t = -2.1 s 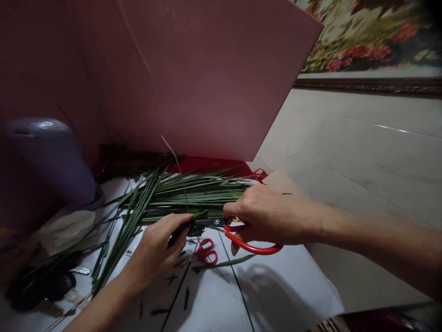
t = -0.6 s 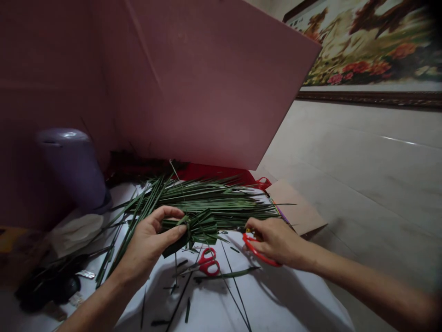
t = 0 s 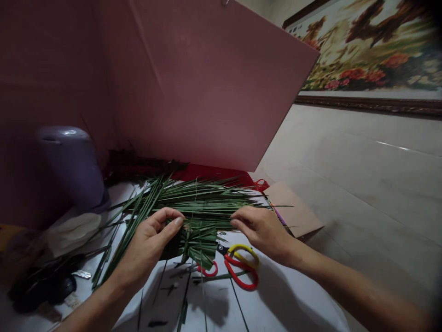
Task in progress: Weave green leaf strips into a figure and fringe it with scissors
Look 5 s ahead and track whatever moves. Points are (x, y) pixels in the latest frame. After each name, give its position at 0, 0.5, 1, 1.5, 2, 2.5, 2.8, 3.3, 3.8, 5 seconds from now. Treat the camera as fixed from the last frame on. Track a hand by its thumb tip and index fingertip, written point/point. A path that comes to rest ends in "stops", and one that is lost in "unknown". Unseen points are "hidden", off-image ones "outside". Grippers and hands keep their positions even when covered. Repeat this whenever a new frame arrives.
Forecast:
woven green leaf figure: (189, 238) (189, 240) (196, 249) (197, 237) (191, 234) (187, 235) (193, 238) (198, 244) (199, 242) (200, 250)
large scissors with red and yellow handles: (231, 258) (231, 258) (231, 258) (231, 258) (230, 257) (235, 252) (236, 252) (240, 253) (225, 255) (225, 255)
left hand: (184, 217)/(184, 220) (182, 215)/(180, 219) (182, 215)/(186, 214) (197, 233)/(199, 222) (190, 230)/(192, 221) (187, 230)/(187, 227) (191, 232)/(193, 230) (196, 239)/(197, 240) (197, 238)/(198, 237) (202, 244)/(203, 242)
right hand: (234, 223)/(233, 226) (200, 233)/(203, 238) (209, 238)/(210, 243) (206, 230)/(211, 235) (248, 266)/(240, 263) (243, 266)/(232, 244) (242, 276)/(231, 247) (236, 270)/(234, 249) (230, 240)/(222, 239) (221, 201)/(217, 210)

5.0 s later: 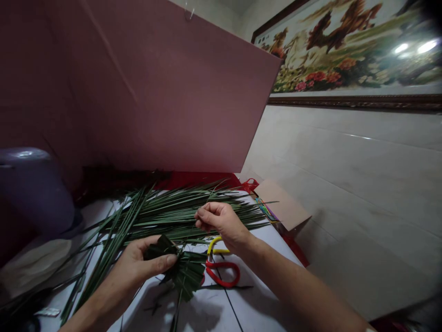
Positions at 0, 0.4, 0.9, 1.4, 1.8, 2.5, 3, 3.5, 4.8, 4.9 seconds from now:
woven green leaf figure: (178, 263) (178, 262) (178, 260) (183, 248) (192, 244) (193, 234) (193, 231) (190, 234) (193, 231) (191, 231)
left hand: (180, 255)/(181, 253) (181, 253)/(180, 252) (180, 253)/(179, 250) (178, 246)/(178, 237) (177, 247)/(175, 234) (163, 230)/(157, 226) (190, 249)/(187, 265) (189, 252)/(182, 264) (186, 247)/(180, 262) (186, 246)/(181, 256)
right hand: (198, 209)/(197, 218) (203, 200)/(200, 212) (193, 217)/(196, 223) (188, 229)/(192, 234) (200, 224)/(202, 229) (206, 218)/(206, 221) (207, 216)/(208, 217) (192, 236)/(191, 233) stops

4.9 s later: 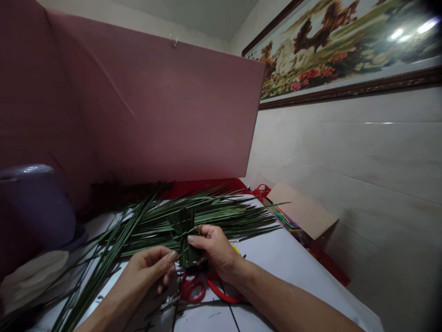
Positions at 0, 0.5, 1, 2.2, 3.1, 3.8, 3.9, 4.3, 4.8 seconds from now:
woven green leaf figure: (186, 236) (186, 238) (185, 239) (166, 248) (159, 249) (147, 253) (147, 253) (154, 253) (163, 264)
large scissors with red and yellow handles: (218, 278) (218, 278) (218, 278) (218, 278) (218, 278) (213, 271) (212, 271) (215, 268) (238, 238)
left hand: (179, 252)/(176, 265) (180, 260)/(176, 267) (178, 254)/(174, 265) (162, 243)/(162, 241) (160, 243)/(157, 234) (151, 242)/(148, 232) (151, 242)/(149, 233) (155, 247)/(153, 238) (165, 259)/(165, 249)
right hand: (188, 239)/(186, 237) (187, 241)/(188, 241) (186, 242)/(187, 242) (180, 257)/(183, 252) (190, 235)/(191, 246) (226, 268)/(217, 266) (228, 277)/(219, 273) (235, 279)/(213, 258) (240, 253)/(223, 229)

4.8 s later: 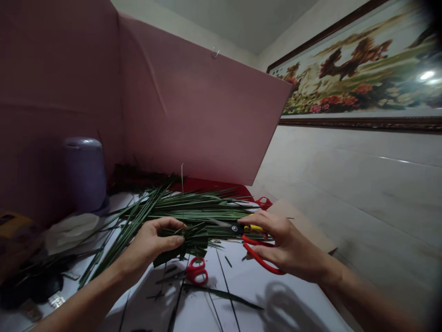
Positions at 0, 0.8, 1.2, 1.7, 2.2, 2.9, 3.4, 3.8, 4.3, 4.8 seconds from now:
woven green leaf figure: (183, 241) (186, 250) (186, 250) (185, 250) (186, 251) (172, 229) (169, 225) (170, 225) (175, 226) (176, 226)
large scissors with red and yellow handles: (247, 235) (237, 245) (235, 245) (236, 247) (234, 249) (236, 243) (226, 252) (218, 246) (219, 251) (219, 252)
left hand: (186, 236)/(185, 229) (190, 246)/(189, 237) (190, 246)/(187, 237) (189, 246)/(186, 235) (190, 246)/(187, 236) (176, 224)/(173, 216) (171, 218)/(169, 210) (174, 218)/(170, 211) (178, 220)/(174, 214) (178, 220)/(174, 214)
right hand: (251, 245)/(239, 223) (243, 251)/(227, 241) (245, 250)/(226, 241) (243, 254)/(229, 244) (245, 253)/(227, 247) (231, 262)/(226, 233) (225, 276)/(218, 249) (209, 263)/(209, 247) (212, 267)/(210, 248) (210, 266)/(212, 251)

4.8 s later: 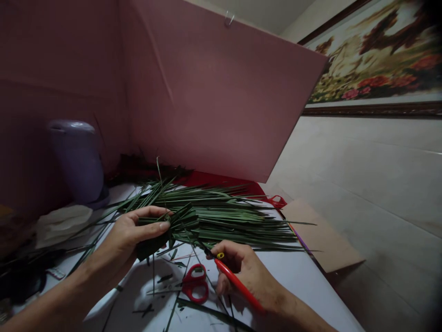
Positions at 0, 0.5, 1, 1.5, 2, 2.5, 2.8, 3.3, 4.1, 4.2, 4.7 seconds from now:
large scissors with red and yellow handles: (222, 264) (222, 266) (223, 268) (222, 267) (224, 264) (223, 264) (221, 266) (223, 268) (223, 271) stops
right hand: (209, 286)/(213, 262) (209, 289)/(212, 263) (207, 292)/(214, 265) (210, 295)/(213, 264) (215, 298)/(214, 260) (218, 293)/(212, 259) (217, 293)/(211, 260) (212, 291)/(210, 264) (210, 293)/(209, 263) (210, 289)/(209, 262) (209, 295)/(210, 270)

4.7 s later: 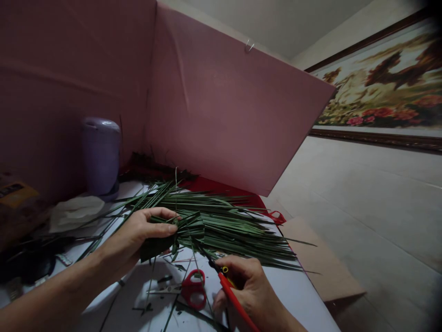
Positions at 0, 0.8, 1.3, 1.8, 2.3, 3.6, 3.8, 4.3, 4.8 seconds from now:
woven green leaf figure: (175, 233) (171, 226) (171, 226) (175, 231) (175, 232) (164, 261) stops
left hand: (179, 227)/(178, 219) (176, 219)/(173, 211) (177, 220)/(174, 211) (179, 224)/(178, 216) (180, 225)/(179, 217) (186, 247)/(178, 245) (185, 248)/(179, 241) (186, 241)/(172, 244) (185, 241)/(168, 247)
right hand: (210, 299)/(211, 275) (222, 308)/(219, 273) (220, 305)/(219, 277) (213, 305)/(220, 279) (212, 296)/(215, 269) (210, 301)/(214, 279) (211, 302)/(215, 284) (212, 301)/(215, 284) (212, 305)/(212, 281)

